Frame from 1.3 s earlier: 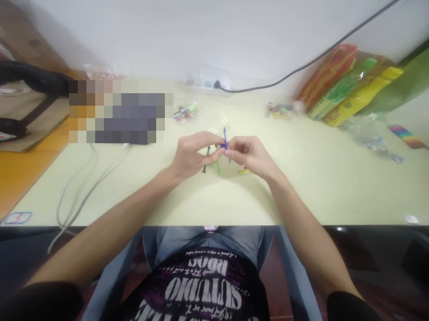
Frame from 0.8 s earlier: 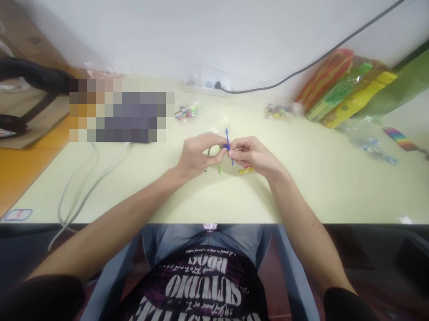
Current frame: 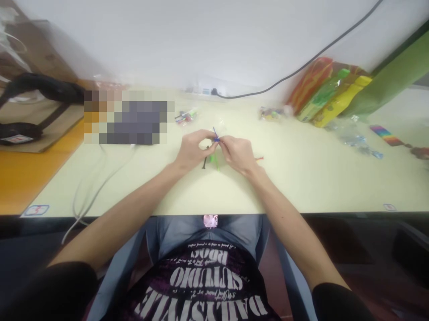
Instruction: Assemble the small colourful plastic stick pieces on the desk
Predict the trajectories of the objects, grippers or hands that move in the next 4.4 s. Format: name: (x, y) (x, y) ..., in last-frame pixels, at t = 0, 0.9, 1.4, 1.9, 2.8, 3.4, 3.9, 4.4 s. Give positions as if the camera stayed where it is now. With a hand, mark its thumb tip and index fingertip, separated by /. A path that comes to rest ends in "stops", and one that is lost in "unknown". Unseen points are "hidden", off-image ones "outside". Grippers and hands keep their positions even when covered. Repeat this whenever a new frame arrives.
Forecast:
blue plastic stick: (218, 138) (224, 135) (225, 138) (225, 149) (221, 154) stops
blue suction cup piece: (215, 141) (213, 137) (220, 150) (219, 151) (219, 155) stops
yellow plastic stick: (238, 163) (238, 163) (238, 163) (238, 163) (238, 163) (238, 163) (238, 163) (245, 151)
yellow suction cup piece: hidden hidden hidden hidden hidden (246, 164) (246, 164) (252, 155)
left hand: (215, 144)/(218, 139) (215, 141)/(218, 134) (222, 155)/(226, 148) (223, 158)/(227, 150) (206, 158)/(209, 145) (211, 161)/(214, 150) (233, 164)/(235, 157) (224, 158)/(224, 161)
right hand: (222, 143)/(219, 144) (228, 144)/(227, 148) (229, 148)/(229, 155) (229, 158)/(232, 166) (227, 147)/(229, 152) (234, 148)/(232, 142) (249, 168)/(243, 162) (252, 161)/(250, 158)

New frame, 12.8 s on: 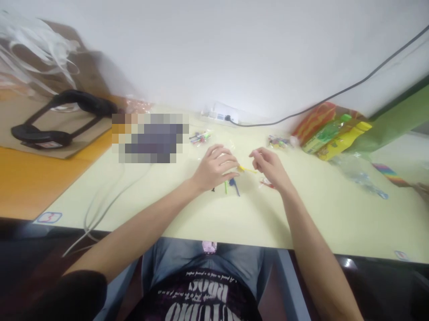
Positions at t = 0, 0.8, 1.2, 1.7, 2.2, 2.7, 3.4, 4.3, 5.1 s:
yellow plastic stick: (248, 169) (244, 167) (238, 164) (241, 167) (244, 168) (248, 169) (250, 183) (247, 188) (247, 188)
yellow suction cup piece: (241, 168) (237, 163) (233, 160) (235, 165) (236, 165) (238, 165) (243, 179) hidden hidden
white plastic stick: (268, 179) (268, 179) (268, 179) (268, 179) (268, 179) (268, 179) (268, 179) (262, 174) (244, 173)
white suction cup piece: (268, 179) (268, 179) (268, 179) (268, 179) (268, 179) hidden hidden (265, 170) (247, 174)
left hand: (240, 173)/(239, 167) (238, 169)/(236, 160) (233, 163)/(234, 158) (234, 167)/(239, 164) (235, 167)/(238, 164) (237, 168)/(240, 164) (243, 182)/(243, 181) (242, 177)/(248, 172) (247, 179)/(253, 168)
right hand: (252, 149)/(250, 158) (243, 169)/(238, 173) (237, 170)/(232, 170) (238, 169)/(235, 175) (239, 170)/(241, 179) (244, 168)/(245, 177) (246, 185)/(248, 192) (265, 170)/(264, 170) (251, 168)/(250, 170)

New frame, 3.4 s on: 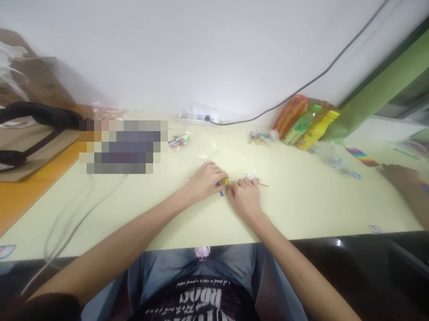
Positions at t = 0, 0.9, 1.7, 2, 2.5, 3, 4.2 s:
white plastic stick: (252, 177) (244, 173) (219, 175) (216, 173) (223, 177) (238, 181) (237, 187)
white suction cup piece: hidden (247, 169) (226, 176) (223, 175) (226, 175) (236, 177) hidden
red plastic stick: (261, 184) (261, 184) (261, 184) (261, 184) (261, 184) (261, 184) (254, 175)
left hand: (226, 184)/(227, 182) (223, 179)/(229, 173) (226, 181)/(231, 169) (224, 179)/(229, 172) (229, 180)/(225, 180) (235, 178)/(234, 176) (239, 178)/(244, 170)
right hand: (230, 187)/(233, 192) (246, 169)/(247, 169) (228, 169)/(229, 171) (226, 171)/(226, 179) (233, 179)/(235, 186) (241, 184)/(244, 193) (255, 181)/(260, 181)

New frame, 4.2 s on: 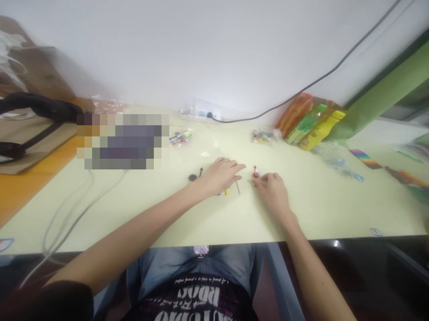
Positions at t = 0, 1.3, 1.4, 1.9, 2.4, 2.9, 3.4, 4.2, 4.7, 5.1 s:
red plastic stick: (255, 175) (262, 171) (263, 171) (276, 168) (258, 175) (247, 183) stops
red suction cup piece: (256, 175) (259, 170) (260, 170) (273, 166) (247, 171) (240, 182) stops
black plastic stick: (200, 173) (200, 173) (200, 173) (200, 173) (200, 173) (200, 173) (200, 173) (193, 178) (193, 167) (195, 165)
black suction cup piece: (192, 177) (192, 177) (192, 177) (192, 177) (192, 177) (192, 177) (192, 177) (187, 179) (185, 168) (190, 167)
left hand: (240, 177)/(245, 169) (259, 174)/(264, 171) (260, 173)/(265, 172) (276, 173)/(275, 170) (248, 176)/(248, 176) (216, 153)/(215, 151) (190, 184)/(194, 174) (187, 184)/(189, 177) (182, 171)/(186, 165) (188, 171)/(191, 167)
right hand: (256, 180)/(261, 181) (259, 173)/(256, 180) (261, 172)/(258, 180) (274, 176)/(269, 172) (265, 181)/(262, 188) (253, 179)/(258, 190) (197, 169)/(200, 170) (198, 177)/(194, 181) (197, 170)/(196, 173) (190, 167)/(197, 164)

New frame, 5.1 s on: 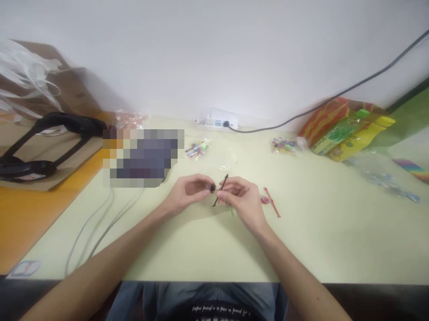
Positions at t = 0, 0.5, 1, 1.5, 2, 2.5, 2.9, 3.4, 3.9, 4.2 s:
black plastic stick: (221, 190) (219, 200) (220, 199) (221, 204) (208, 202) (201, 217) stops
black suction cup piece: (212, 187) (214, 192) (215, 194) (217, 198) (207, 195) (207, 197) hidden hidden hidden hidden
left hand: (211, 193)/(213, 187) (211, 198)/(214, 189) (212, 199)/(216, 189) (215, 202)/(217, 193) (208, 200)/(210, 195) (219, 204)/(224, 192) (221, 200)/(223, 201) (218, 202)/(221, 203) (217, 200)/(220, 200) (218, 198)/(219, 196)
right hand: (215, 191)/(221, 185) (216, 198)/(220, 195) (218, 198)/(223, 196) (217, 202)/(224, 200) (221, 192)/(226, 191) (230, 204)/(232, 201) (236, 201)/(231, 200) (226, 201)/(225, 203) (225, 198)/(226, 205) (230, 188)/(225, 191)

